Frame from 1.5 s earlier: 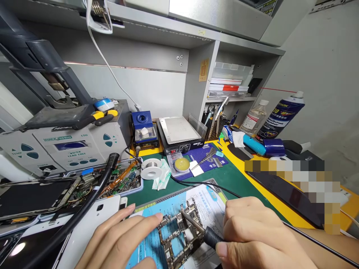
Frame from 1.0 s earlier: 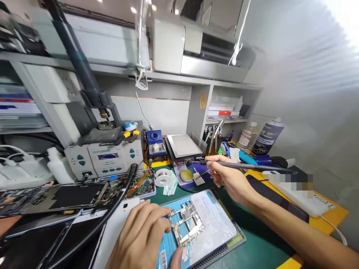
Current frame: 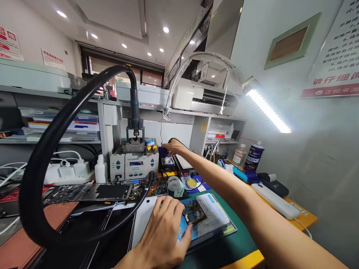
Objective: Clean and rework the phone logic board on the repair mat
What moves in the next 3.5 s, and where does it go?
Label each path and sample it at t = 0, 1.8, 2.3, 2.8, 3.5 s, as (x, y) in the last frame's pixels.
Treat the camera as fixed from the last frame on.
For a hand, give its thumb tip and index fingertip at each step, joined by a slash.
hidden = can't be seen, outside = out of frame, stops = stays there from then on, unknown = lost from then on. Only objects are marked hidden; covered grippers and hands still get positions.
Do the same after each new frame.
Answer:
soldering iron with dark handle: (167, 146) (170, 151) stops
left hand: (186, 223)/(186, 217) (182, 227)/(184, 214) (182, 226)/(184, 214) (185, 222)/(187, 209) (187, 221)/(187, 208)

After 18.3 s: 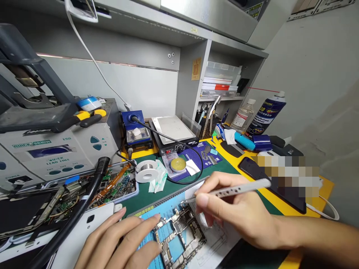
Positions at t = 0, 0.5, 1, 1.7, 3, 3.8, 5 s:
slim silver precision knife: (227, 192) (222, 174) (237, 178) (257, 166) (207, 149) (206, 162) hidden
small round tin of yellow flux: (178, 164) (178, 164) (178, 164) hidden (179, 164) (178, 166) (196, 173)
right hand: (193, 204)/(203, 204) (199, 183)/(204, 189) (223, 202)/(212, 192) (257, 207)/(225, 186) (197, 150)/(199, 153) (209, 169)/(212, 158) (194, 172)/(189, 175)

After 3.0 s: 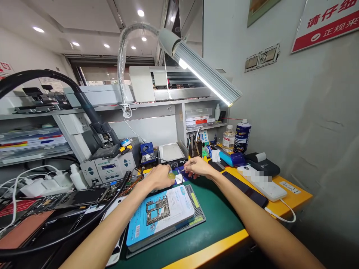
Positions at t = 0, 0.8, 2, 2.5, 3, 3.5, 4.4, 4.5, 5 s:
slim silver precision knife: (188, 165) (186, 174) hidden hidden hidden hidden hidden hidden hidden
small round tin of yellow flux: (171, 176) (162, 174) (167, 175) (168, 172) (168, 175) (169, 175) (173, 172) (173, 173) (176, 176)
left hand: (174, 177)/(171, 171) (167, 177)/(164, 170) (169, 182)/(171, 173) (160, 162)/(161, 162) (164, 163)/(166, 162) (172, 179)/(171, 169) (175, 176)/(172, 171) (175, 178)/(173, 170) (175, 177)/(177, 172)
right hand: (181, 166)/(183, 168) (188, 179)/(190, 171) (169, 176)/(165, 177) (174, 169)/(165, 177) (174, 171)/(168, 175) (173, 172)/(168, 176) (174, 169)/(167, 171) (173, 171)/(166, 173) (175, 172)/(167, 176)

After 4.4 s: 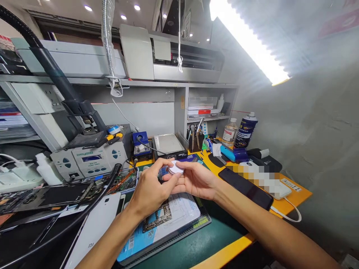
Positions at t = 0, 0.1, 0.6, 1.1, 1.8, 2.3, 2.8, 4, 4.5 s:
left hand: (179, 173)/(174, 167) (178, 175)/(176, 166) (179, 175)/(181, 168) (179, 177)/(180, 174) (108, 129)/(104, 131) unknown
right hand: (176, 164)/(168, 166) (174, 166)/(167, 168) (177, 168)/(168, 172) (176, 168)/(169, 176) (175, 166)/(172, 171) (175, 172)/(171, 173) (174, 171)/(171, 172) (206, 137)/(207, 136) (209, 138)/(210, 140)

